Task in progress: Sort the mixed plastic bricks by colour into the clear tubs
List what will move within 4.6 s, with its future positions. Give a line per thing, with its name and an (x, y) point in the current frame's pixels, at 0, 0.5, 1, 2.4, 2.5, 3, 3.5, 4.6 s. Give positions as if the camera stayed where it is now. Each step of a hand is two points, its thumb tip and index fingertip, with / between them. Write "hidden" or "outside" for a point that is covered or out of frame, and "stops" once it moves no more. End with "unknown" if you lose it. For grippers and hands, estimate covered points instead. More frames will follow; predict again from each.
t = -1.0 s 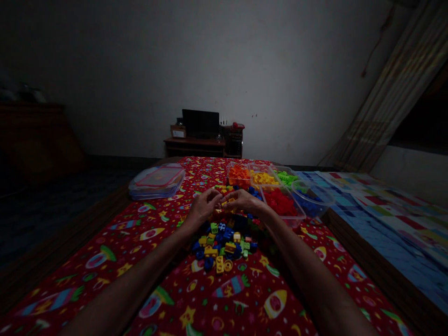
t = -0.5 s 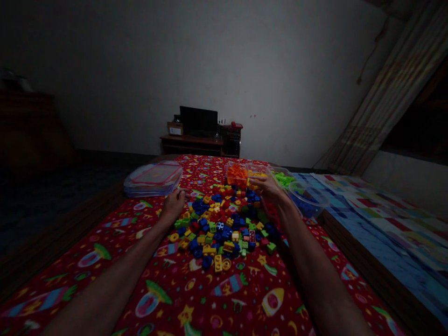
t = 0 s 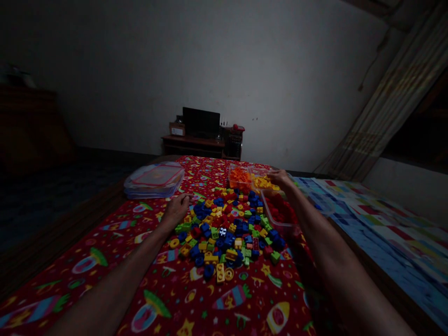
left hand: (189, 198)/(195, 197) (190, 198)/(195, 198) (195, 198)/(200, 195) (214, 219)/(219, 214) (212, 218)/(220, 212) (216, 217)/(226, 212) (213, 213)/(218, 212) (221, 196)/(217, 200)
right hand: (264, 176)/(267, 177) (261, 169)/(262, 169) (235, 201)/(229, 204) (223, 213)/(222, 213) (227, 212)/(225, 211) (234, 202)/(231, 203) (229, 209)/(229, 203) (221, 199)/(226, 206)

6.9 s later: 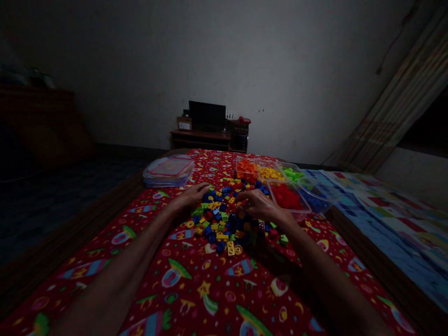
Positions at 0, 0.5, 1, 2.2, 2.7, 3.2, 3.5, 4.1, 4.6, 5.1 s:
pile of mixed plastic bricks: (229, 217) (230, 216) (244, 212) (248, 214) (244, 214) stops
left hand: (211, 190)/(212, 189) (228, 188)/(229, 186) (213, 199)/(212, 194) (229, 200)/(229, 201) (229, 213)/(230, 207) (227, 201)/(226, 197) (237, 200)/(234, 204) (222, 199)/(221, 197) (221, 213)/(223, 208) (229, 194)/(225, 196)
right hand: (239, 209)/(234, 207) (248, 203)/(242, 201) (189, 276)/(183, 262) (243, 204)/(241, 205) (241, 208)/(243, 207) (245, 203)/(241, 202) (238, 201)/(236, 195) (244, 195)/(246, 191) (240, 196)/(245, 191) (238, 190)/(238, 192)

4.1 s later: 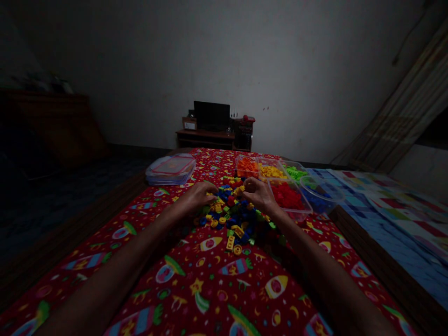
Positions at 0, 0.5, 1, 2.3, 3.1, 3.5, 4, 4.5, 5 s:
handful of yellow bricks: hidden hidden hidden hidden (207, 193) (210, 193) (204, 189) (209, 191) (229, 195)
left hand: (221, 198)/(220, 195) (220, 211)/(222, 206) (227, 192)/(224, 195) (207, 205)/(207, 205) (209, 199)/(209, 198) (211, 197)/(215, 190) (209, 193)/(207, 187) (214, 196)/(212, 189) (227, 201)/(230, 193)
right hand: (241, 194)/(244, 189) (237, 195)/(243, 189) (235, 189)/(236, 190) (269, 156)/(271, 156) (236, 207)/(230, 209) (217, 225)/(219, 222) (228, 216)/(226, 220) (218, 230)/(211, 226) (230, 188)/(230, 196)

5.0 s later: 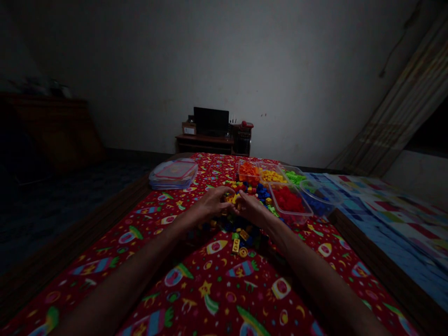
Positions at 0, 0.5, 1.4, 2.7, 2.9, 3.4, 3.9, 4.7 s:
left hand: (231, 204)/(233, 197) (232, 197)/(232, 185) (214, 198)/(217, 196) (208, 216)/(214, 215) (214, 210)/(218, 210) (229, 203)/(236, 186) (222, 208)/(226, 196) (228, 204)/(230, 199)
right hand: (234, 191)/(234, 199) (235, 197)/(238, 199) (263, 163)/(262, 162) (237, 208)/(236, 214) (233, 207)/(229, 208) (231, 193)/(231, 197) (228, 201)/(232, 203) (228, 194)/(228, 200)

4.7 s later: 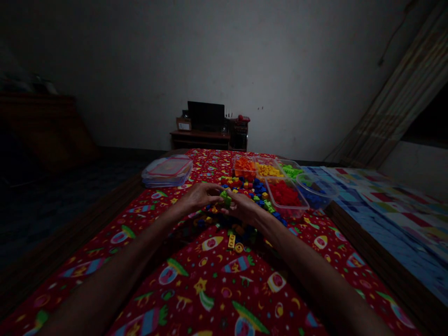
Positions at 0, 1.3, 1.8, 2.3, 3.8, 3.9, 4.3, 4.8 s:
pile of mixed plastic bricks: (234, 219) (234, 219) (234, 219) (238, 209) (237, 203) stops
handful of green bricks: (225, 197) (295, 160) hidden hidden hidden hidden hidden hidden
left hand: (222, 200)/(226, 195) (206, 192)/(207, 192) (206, 193)/(208, 193) (213, 197)/(214, 190) (228, 192)/(231, 192) (228, 192)/(231, 192) (242, 210)/(244, 204) (237, 199)/(240, 191)
right hand: (222, 191)/(222, 197) (288, 151)/(291, 154) (291, 155)/(292, 153) (284, 233)/(276, 218) (263, 197)/(256, 198) (262, 199)/(255, 199) (257, 196)/(258, 200) unknown

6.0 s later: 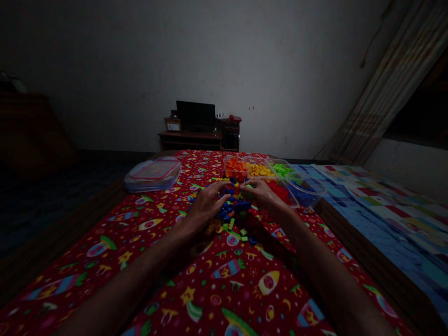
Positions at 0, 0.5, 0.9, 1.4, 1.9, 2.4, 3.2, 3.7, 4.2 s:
small green bricks: (249, 188) (271, 168) (258, 165) (258, 165) (258, 165) (264, 162) (272, 159) hidden hidden
left hand: (229, 195)/(231, 185) (211, 190)/(217, 188) (208, 190)/(214, 189) (218, 197)/(223, 198) (200, 192)/(204, 193) (192, 191)/(197, 192) (193, 193)/(198, 195) (187, 196)/(192, 197) (182, 196)/(187, 197)
right hand: (239, 187)/(241, 191) (264, 166)/(268, 167) (257, 151)/(259, 154) (252, 170)/(251, 175) (261, 156)/(260, 158) unknown

